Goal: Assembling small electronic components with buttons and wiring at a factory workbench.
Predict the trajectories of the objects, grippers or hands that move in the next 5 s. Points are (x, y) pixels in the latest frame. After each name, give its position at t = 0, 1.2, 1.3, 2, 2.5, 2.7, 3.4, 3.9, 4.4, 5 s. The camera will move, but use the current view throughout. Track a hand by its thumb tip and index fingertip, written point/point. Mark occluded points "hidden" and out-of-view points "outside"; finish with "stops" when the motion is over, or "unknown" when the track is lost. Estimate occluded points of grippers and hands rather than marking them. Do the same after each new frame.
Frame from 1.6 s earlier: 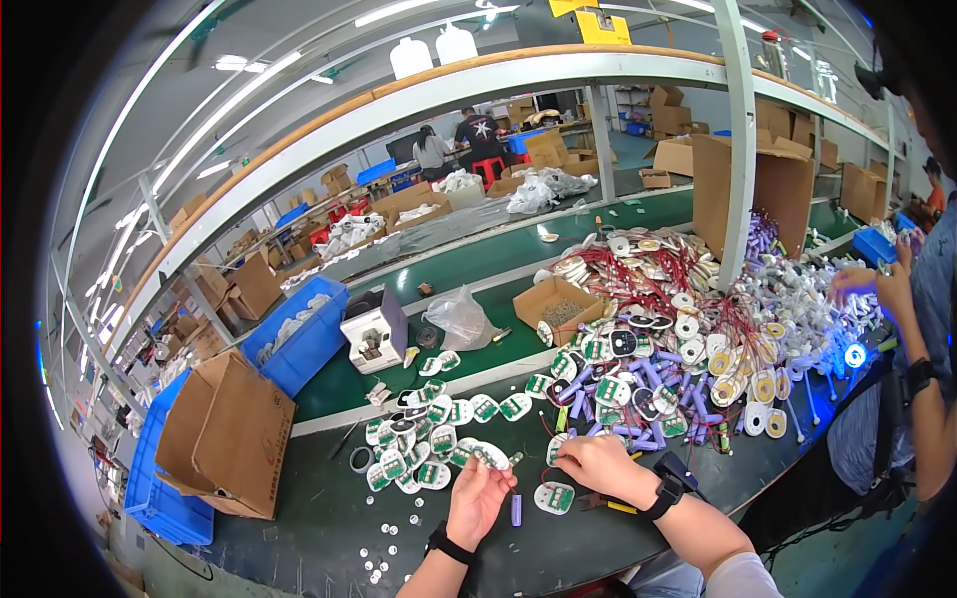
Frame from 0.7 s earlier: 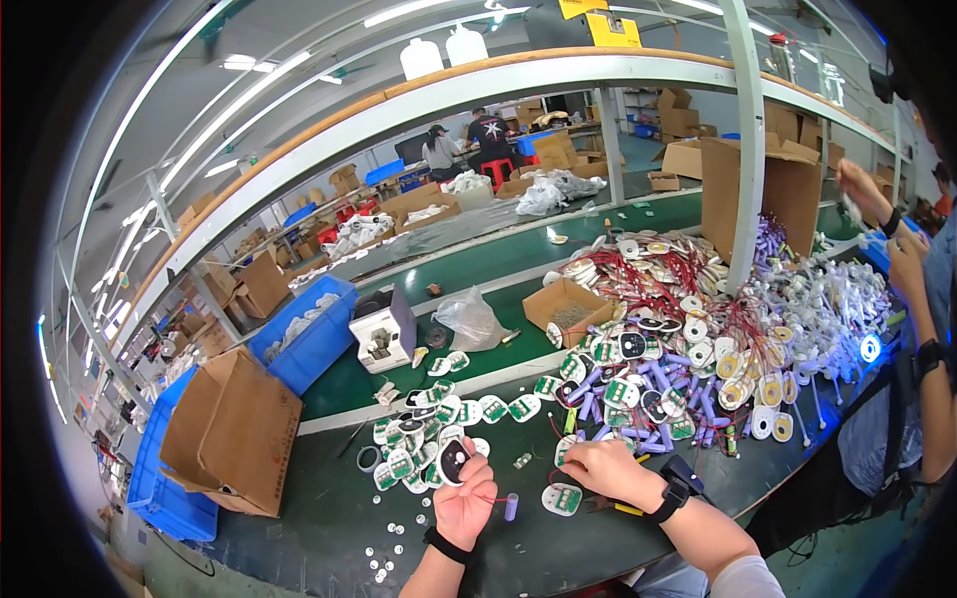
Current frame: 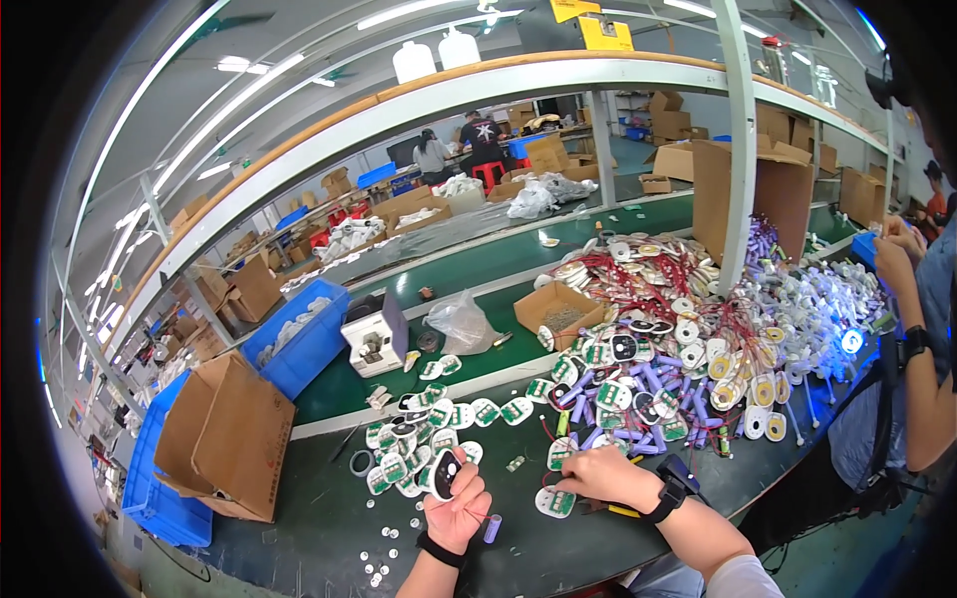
white panel with green circuit board and wired purple battery: (444, 474) (494, 462) (493, 463) (510, 466) (511, 470) (510, 471) (502, 464) (511, 470) (515, 475) (518, 480)
left hand: (445, 476)/(462, 450) (486, 475)/(481, 453) (485, 476)/(480, 454) (499, 480)/(497, 459) (499, 479)/(499, 458) (500, 481)/(497, 457) (496, 470)/(492, 441) (516, 483)/(506, 462) (518, 485)/(510, 461) (515, 479)/(520, 463)
right hand: (562, 488)/(572, 478) (591, 442)/(603, 437) (600, 436)/(613, 431) (717, 305)/(729, 305) (745, 317)/(751, 323) (763, 327)/(772, 326) (568, 428)/(559, 427) (528, 475)/(529, 469) (537, 476)/(535, 471) (538, 479)/(538, 476)

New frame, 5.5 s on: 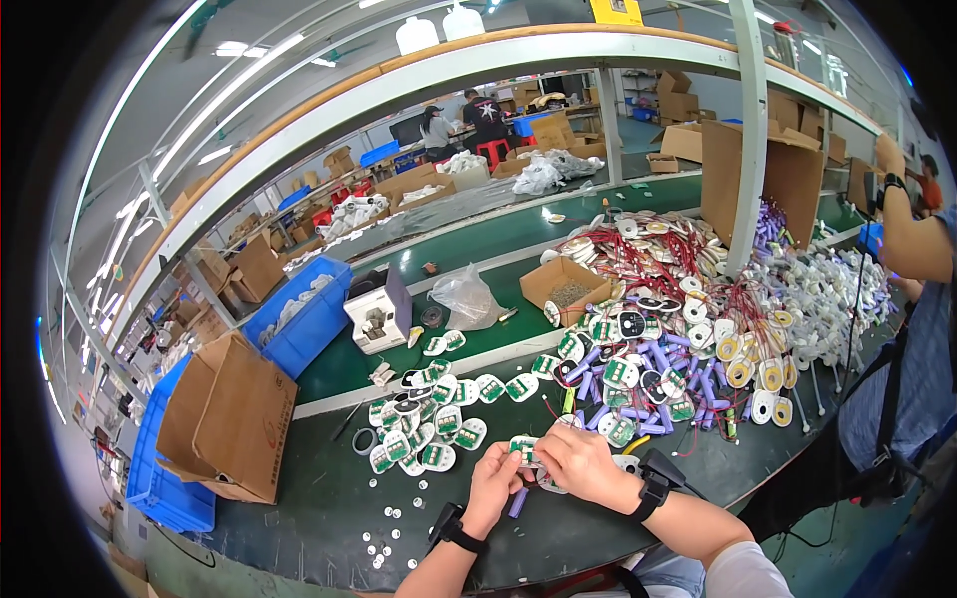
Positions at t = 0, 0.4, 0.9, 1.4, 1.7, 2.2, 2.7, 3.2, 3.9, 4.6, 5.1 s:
white panel with green circuit board and wired purple battery: (525, 450) (525, 448) (524, 449) (521, 448) (492, 456) (465, 477) (468, 479) (522, 449) (529, 483) (526, 455) (525, 454)
left hand: (519, 452)/(523, 451) (517, 450)/(524, 451) (515, 450)/(524, 451) (512, 449)/(523, 448) (492, 456)/(499, 445) (461, 468)/(469, 471) (470, 466)/(476, 472) (510, 451)/(518, 447) (510, 484)/(530, 484) (516, 464)/(519, 455) (522, 459)/(525, 445)
right hand: (543, 453)/(547, 451) (545, 448)/(549, 448) (545, 450)/(548, 449) (546, 450)/(546, 446) (555, 440)/(558, 434) (549, 447)/(554, 442) (544, 453)/(550, 448) (545, 453)/(547, 450) (557, 443)/(563, 439) (552, 456)/(554, 453) (547, 456)/(550, 453)

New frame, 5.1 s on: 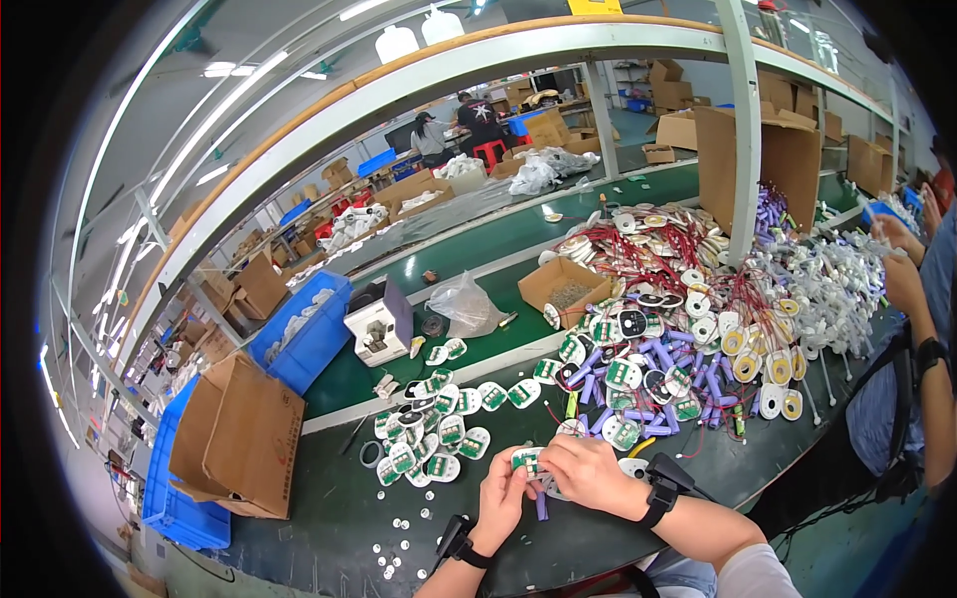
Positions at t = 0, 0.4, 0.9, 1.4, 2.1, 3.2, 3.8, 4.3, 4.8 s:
white LED lamp disc with red wire: (634, 468) (634, 468) (633, 470) (631, 474) hidden (803, 253) (801, 257) hidden hidden
white panel with green circuit board and red wire: (559, 486) (559, 486) (559, 486) (559, 486) (559, 486) (559, 486) (559, 486) (547, 472) (532, 508)
left hand: (525, 467)/(528, 452) (526, 469)/(530, 451) (532, 471)/(526, 461) (531, 471)/(527, 460) (517, 461)/(523, 450) (524, 462)/(528, 452) (479, 465)/(446, 442) (491, 458)/(472, 439) (523, 468)/(509, 451)
right hand: (550, 464)/(552, 461) (553, 464)/(550, 462) (548, 476)/(549, 468) (544, 479)/(545, 470) (547, 481)/(552, 471) (768, 282)/(766, 279) (582, 492)/(577, 460) (563, 482)/(560, 457) (557, 485)/(558, 472)

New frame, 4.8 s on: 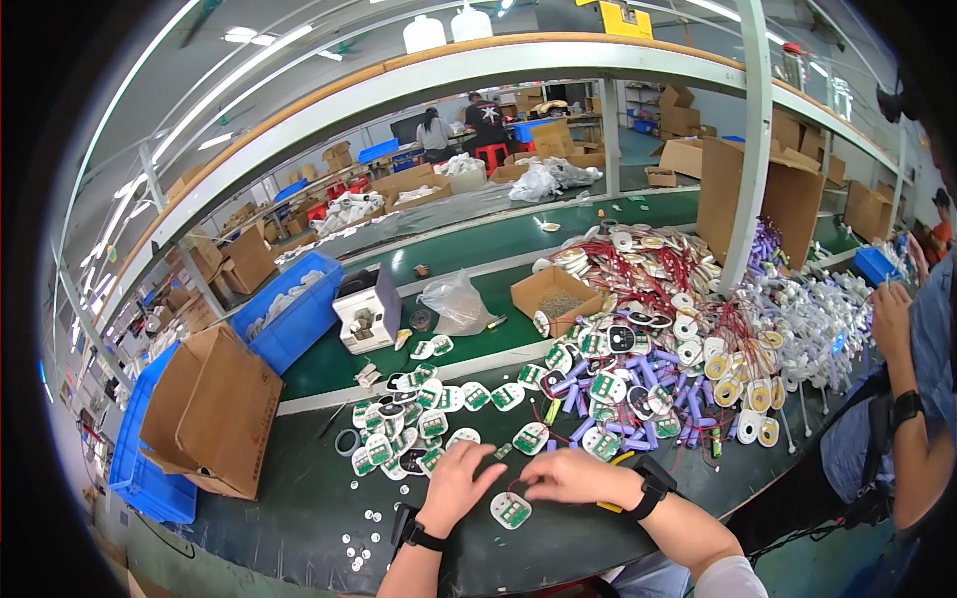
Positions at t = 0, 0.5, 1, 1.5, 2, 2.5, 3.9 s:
white panel with green circuit board and red wire: (510, 510) (522, 492) (558, 474) (559, 478) (560, 483) stops
white oval panel with green circuit board: hidden hidden hidden (437, 462) (467, 467) (504, 472) (513, 465)
purple cylindrical battery with wire: hidden (559, 450) (567, 445) (549, 492) (557, 509) (562, 515) (567, 519)
left hand: (502, 470)/(490, 452) (530, 511)/(525, 480) (510, 475)/(502, 458) (453, 481)/(438, 450) (482, 462)/(476, 455) (512, 470)/(517, 451) (521, 478)/(513, 444)
right hand: (535, 490)/(536, 477) (571, 459)/(581, 446) (560, 426)/(558, 436) (532, 466)/(517, 470) (515, 471)/(502, 475) (522, 466)/(521, 462) (532, 474)/(535, 472)

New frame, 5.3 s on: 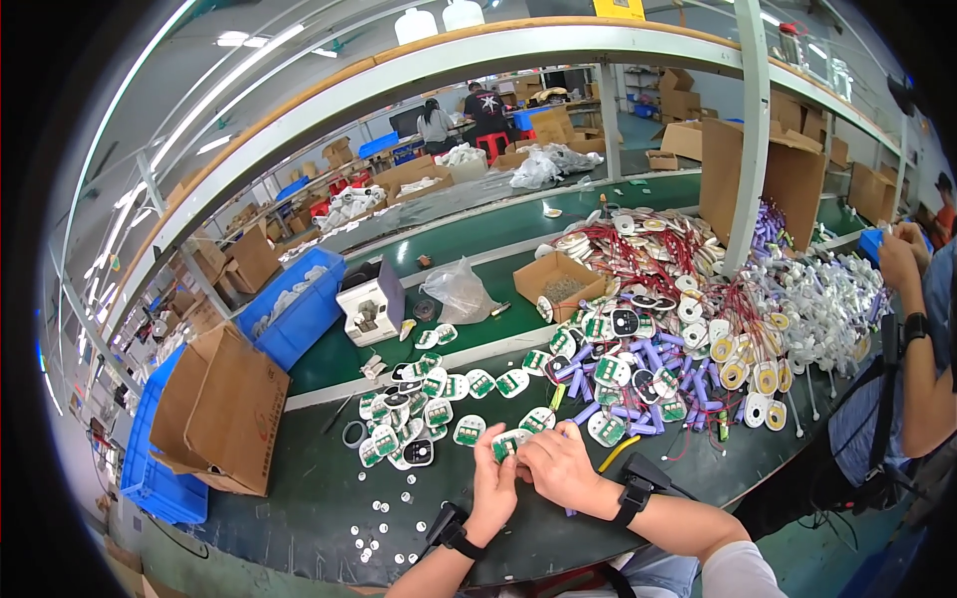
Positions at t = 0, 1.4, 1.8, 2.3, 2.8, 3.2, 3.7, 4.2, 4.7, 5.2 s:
white oval panel with green circuit board: (510, 444) (483, 427) (509, 435) (611, 368) hidden hidden hidden hidden hidden hidden
purple cylindrical battery with wire: (570, 510) (528, 494) (541, 480) (620, 376) hidden hidden hidden hidden hidden hidden
left hand: (513, 455)/(503, 427) (477, 437)/(485, 431) (500, 452)/(503, 438) (459, 442)/(441, 424) (452, 457)/(426, 440) (426, 448)/(422, 430) (459, 451)/(437, 430) (500, 459)/(476, 430) (470, 439)/(456, 426) (489, 444)/(492, 434)
right hand: (525, 462)/(529, 456) (520, 482)/(530, 474) (534, 456)/(525, 456) (629, 353)/(634, 342) (597, 377)/(621, 325) (803, 198)/(837, 175) (631, 422)/(634, 401) (566, 485)/(581, 459) (764, 481)/(773, 482) (691, 485)/(697, 487)

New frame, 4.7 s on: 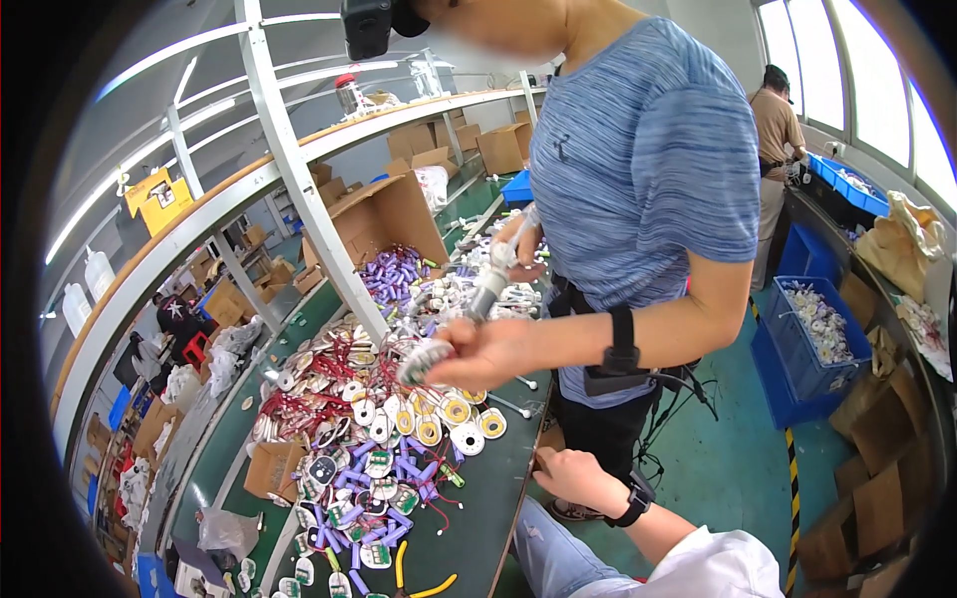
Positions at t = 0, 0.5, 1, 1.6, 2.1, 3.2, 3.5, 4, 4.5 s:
white panel with green circuit board and attached cable: (425, 360) (425, 360) (425, 360) (425, 360) (425, 360) (419, 547) (422, 543) (413, 513) outside
right hand: (538, 473)/(550, 462) (472, 539)/(483, 533) outside/(433, 591) outside outside (414, 564)/(422, 547) (427, 547)/(433, 543) (409, 522)/(412, 524) outside

